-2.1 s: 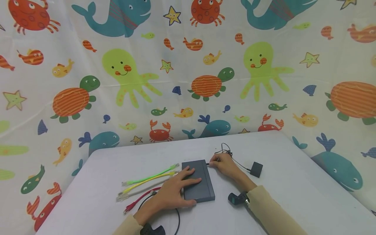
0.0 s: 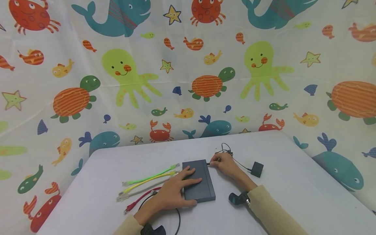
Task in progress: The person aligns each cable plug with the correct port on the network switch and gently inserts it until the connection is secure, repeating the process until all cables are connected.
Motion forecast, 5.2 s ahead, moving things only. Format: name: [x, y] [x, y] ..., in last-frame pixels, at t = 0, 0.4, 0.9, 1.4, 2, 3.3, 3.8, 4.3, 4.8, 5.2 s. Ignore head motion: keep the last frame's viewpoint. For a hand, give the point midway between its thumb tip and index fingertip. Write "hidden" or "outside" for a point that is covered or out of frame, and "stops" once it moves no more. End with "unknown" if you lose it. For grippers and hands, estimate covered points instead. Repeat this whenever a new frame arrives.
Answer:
left hand: [196, 191] [196, 191] [196, 192] [197, 192] [197, 193] [196, 191] [173, 179] [169, 194] [173, 195] [176, 195]
right hand: [207, 165] [207, 165] [207, 165] [207, 165] [207, 165] [199, 170] [194, 180] stops

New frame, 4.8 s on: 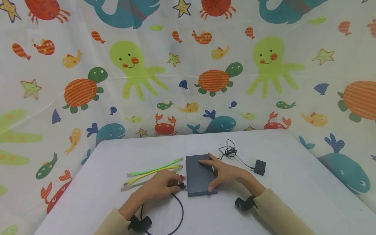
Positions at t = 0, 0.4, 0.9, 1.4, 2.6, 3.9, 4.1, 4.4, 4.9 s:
right hand: [199, 175] [200, 175] [199, 176] [199, 176] [193, 181] stops

